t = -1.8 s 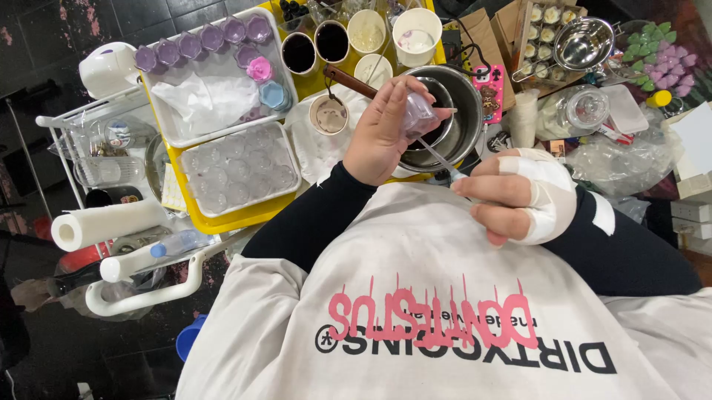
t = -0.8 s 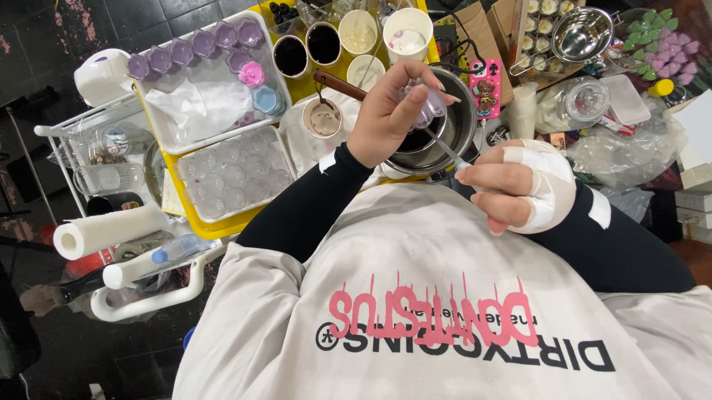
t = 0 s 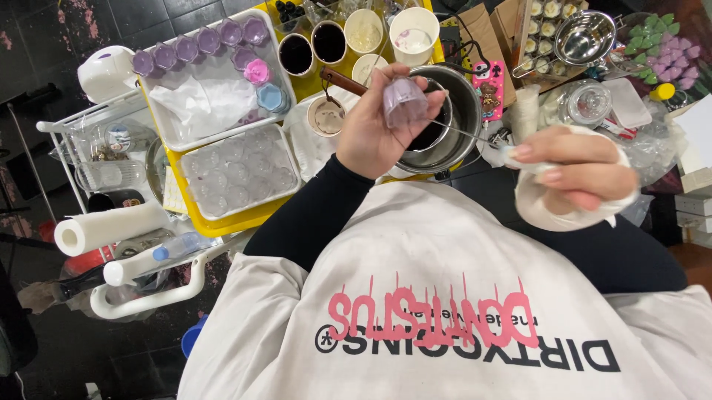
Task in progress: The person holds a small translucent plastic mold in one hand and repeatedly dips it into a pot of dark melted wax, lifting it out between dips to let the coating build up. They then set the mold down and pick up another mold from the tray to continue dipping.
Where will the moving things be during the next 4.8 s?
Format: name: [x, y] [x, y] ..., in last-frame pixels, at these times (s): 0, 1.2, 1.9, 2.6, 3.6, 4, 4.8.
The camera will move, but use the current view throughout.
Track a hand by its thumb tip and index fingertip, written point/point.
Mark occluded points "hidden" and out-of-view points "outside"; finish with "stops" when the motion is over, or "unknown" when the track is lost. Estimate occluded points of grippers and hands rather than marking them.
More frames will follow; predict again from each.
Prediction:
translucent purple plastic mold: [405, 102] [403, 111] [414, 103] [428, 100] [425, 110] stops
thin metal spoon with white handle: [497, 148] [456, 170] [444, 163] [478, 146] [466, 164] stops
left hand: [371, 71]/[404, 74] [357, 80]/[394, 89] [381, 70]/[410, 80] [404, 78]/[429, 63] [407, 85]/[426, 83] stops
right hand: [591, 210]/[557, 172] [495, 232]/[488, 201] [455, 227]/[463, 202] [526, 219]/[517, 184] [500, 237]/[498, 200] [508, 234]/[502, 200] [506, 228]/[499, 194]

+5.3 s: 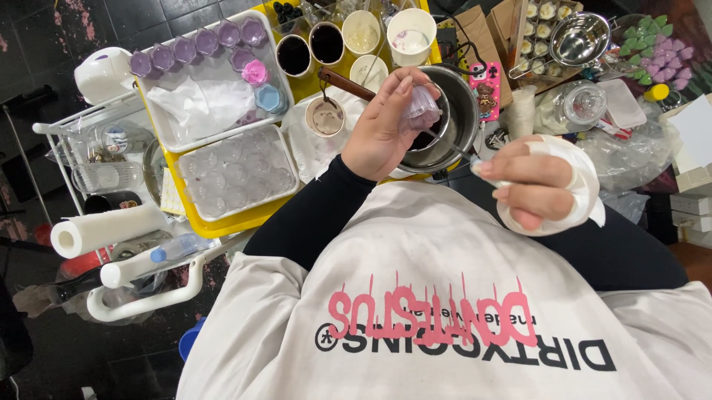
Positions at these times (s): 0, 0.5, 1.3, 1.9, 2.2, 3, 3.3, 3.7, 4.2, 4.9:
translucent purple plastic mold: [422, 109] [420, 112] [410, 119] [410, 120] [410, 119] [403, 115] [405, 118] [403, 117] [399, 115] [404, 120]
thin metal spoon with white handle: [471, 159] [464, 151] [436, 161] [445, 155] [461, 153] [443, 150] [454, 138] [459, 150] [464, 161] [457, 158]
left hand: [402, 84]/[421, 83] [409, 85]/[422, 82] [383, 69]/[420, 95] [382, 71]/[415, 96] [381, 73]/[413, 95] [370, 74]/[404, 92] [372, 78]/[404, 94] [370, 77]/[402, 93] [366, 78]/[397, 95] [369, 80]/[404, 97]
right hand: [520, 219]/[508, 187] [497, 212]/[492, 181] [450, 229]/[460, 197] [475, 206]/[471, 177] [514, 200]/[499, 171] [494, 198]/[471, 166] [500, 175]/[482, 155] [517, 194]/[485, 166] [540, 193]/[497, 169] [513, 210]/[485, 178]

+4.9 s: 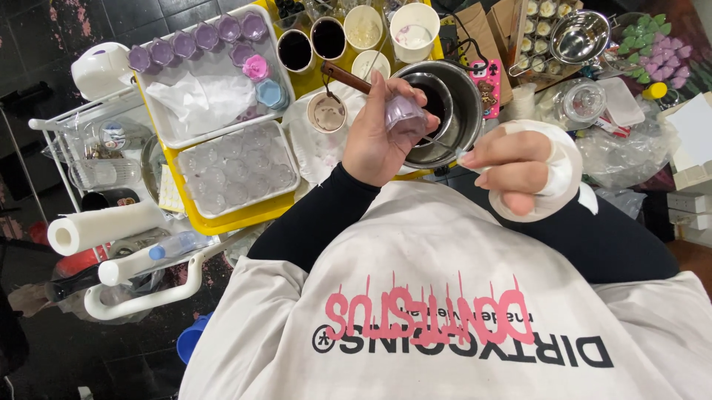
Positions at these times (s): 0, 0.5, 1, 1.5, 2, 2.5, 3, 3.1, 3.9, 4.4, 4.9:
translucent purple plastic mold: [405, 118] [411, 124] [414, 120] [415, 117] [384, 111] [365, 131] [372, 134] [370, 133] [363, 137] [360, 140] [356, 140]
thin metal spoon with white handle: [458, 156] [449, 165] [453, 169] [453, 168] [457, 123] [457, 122] [474, 115] [473, 114] [475, 117] [456, 113] [466, 103]
left hand: [370, 77]/[405, 94] [382, 81]/[416, 104] [382, 77]/[416, 100] [384, 75]/[418, 97] [352, 87]/[382, 76] [341, 113]/[363, 105] [348, 115]/[372, 108] [346, 115]/[370, 108] [343, 116]/[366, 97] [341, 119]/[365, 104] [336, 122]/[360, 107]
right hand: [515, 209]/[487, 176] [489, 237]/[474, 197] [491, 243]/[476, 203] [494, 238]/[477, 199] [481, 137]/[473, 133] [474, 123]/[469, 127] [540, 85]/[515, 114] [539, 85]/[512, 114] [549, 89]/[520, 118] [516, 86]/[494, 116] [531, 74]/[507, 104]

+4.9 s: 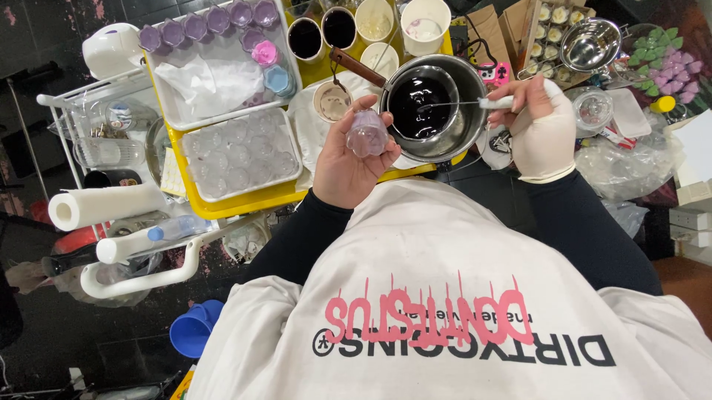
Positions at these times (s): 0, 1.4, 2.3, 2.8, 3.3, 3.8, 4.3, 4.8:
translucent purple plastic mold: [366, 133] [369, 134] [369, 130] [395, 112] [421, 107] [423, 110] stops
thin metal spoon with white handle: [478, 102] [492, 108] [511, 108] [570, 86] [496, 149] [467, 165] [471, 160] [459, 153]
left hand: [348, 114]/[372, 100] [354, 113]/[376, 105] [350, 112]/[371, 102] [368, 94]/[391, 92] [390, 86]/[424, 72] [398, 87]/[417, 80] [396, 92]/[419, 82] [389, 88]/[429, 78]
right hand: [547, 76]/[521, 105] [562, 82]/[534, 114] [555, 78]/[547, 62] [667, 65]/[644, 63] [538, 204]/[527, 174] [480, 242]/[484, 202] [471, 232]/[486, 198] [458, 225]/[470, 193]

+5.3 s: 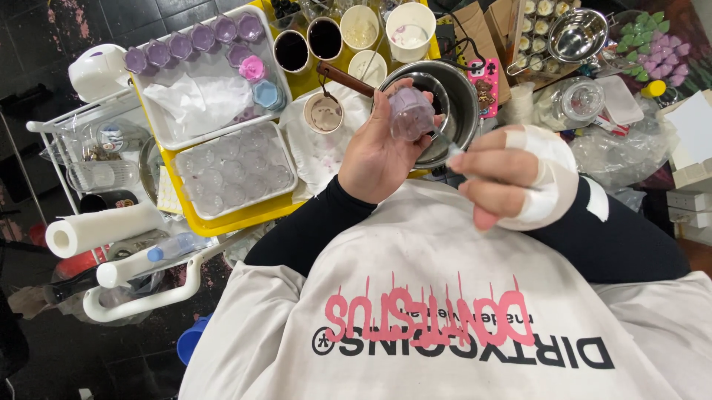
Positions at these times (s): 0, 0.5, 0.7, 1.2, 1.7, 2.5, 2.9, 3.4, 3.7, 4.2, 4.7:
thin metal spoon with white handle: [452, 148] [446, 163] [453, 170] [482, 170] [466, 161] [455, 146] [469, 157] [476, 159] [441, 148] [441, 148] [433, 154]
left hand: [374, 95]/[409, 82] [380, 101]/[404, 81] [382, 101]/[405, 81] [382, 92]/[408, 71] [384, 96]/[408, 76] [388, 98]/[411, 79] [385, 97]/[407, 78] [367, 87]/[396, 55] [367, 84]/[409, 80] [363, 85]/[413, 85] [362, 86]/[406, 86]
right hand: [455, 219]/[469, 188] [463, 235]/[465, 198] [483, 246]/[478, 207] [526, 238]/[510, 196] [521, 222]/[500, 186] [480, 219]/[475, 178] [511, 227]/[495, 182] [531, 234]/[508, 190] [458, 223]/[459, 183] [456, 223]/[460, 183] [441, 225]/[449, 189]

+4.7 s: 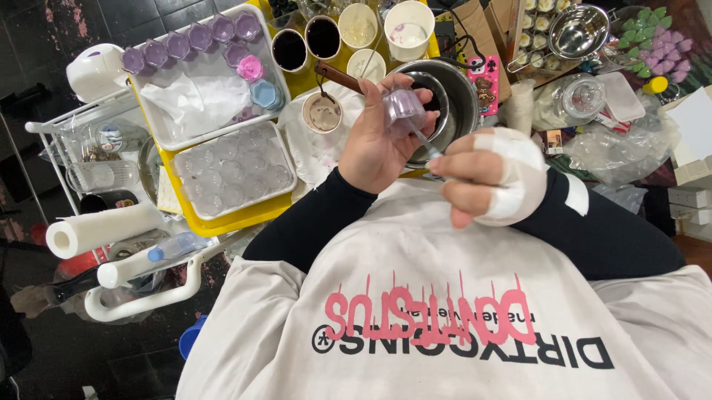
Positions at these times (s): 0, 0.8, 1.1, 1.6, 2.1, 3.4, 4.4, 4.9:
thin metal spoon with white handle: [432, 152] [440, 157] [439, 155] [449, 141] [451, 144] [432, 173] [441, 167] [467, 162]
left hand: [360, 84]/[404, 83] [385, 88]/[411, 87] [384, 91]/[410, 90] [380, 89]/[404, 85] [372, 90]/[392, 90] [377, 92]/[399, 89] [383, 88]/[406, 85] [379, 83]/[404, 76]
right hand: [440, 224]/[448, 188] [453, 228]/[460, 191] [454, 224]/[457, 188] [482, 194]/[474, 161] [498, 197]/[480, 166] [445, 244]/[452, 211] [462, 238]/[463, 201] [516, 228]/[494, 187]

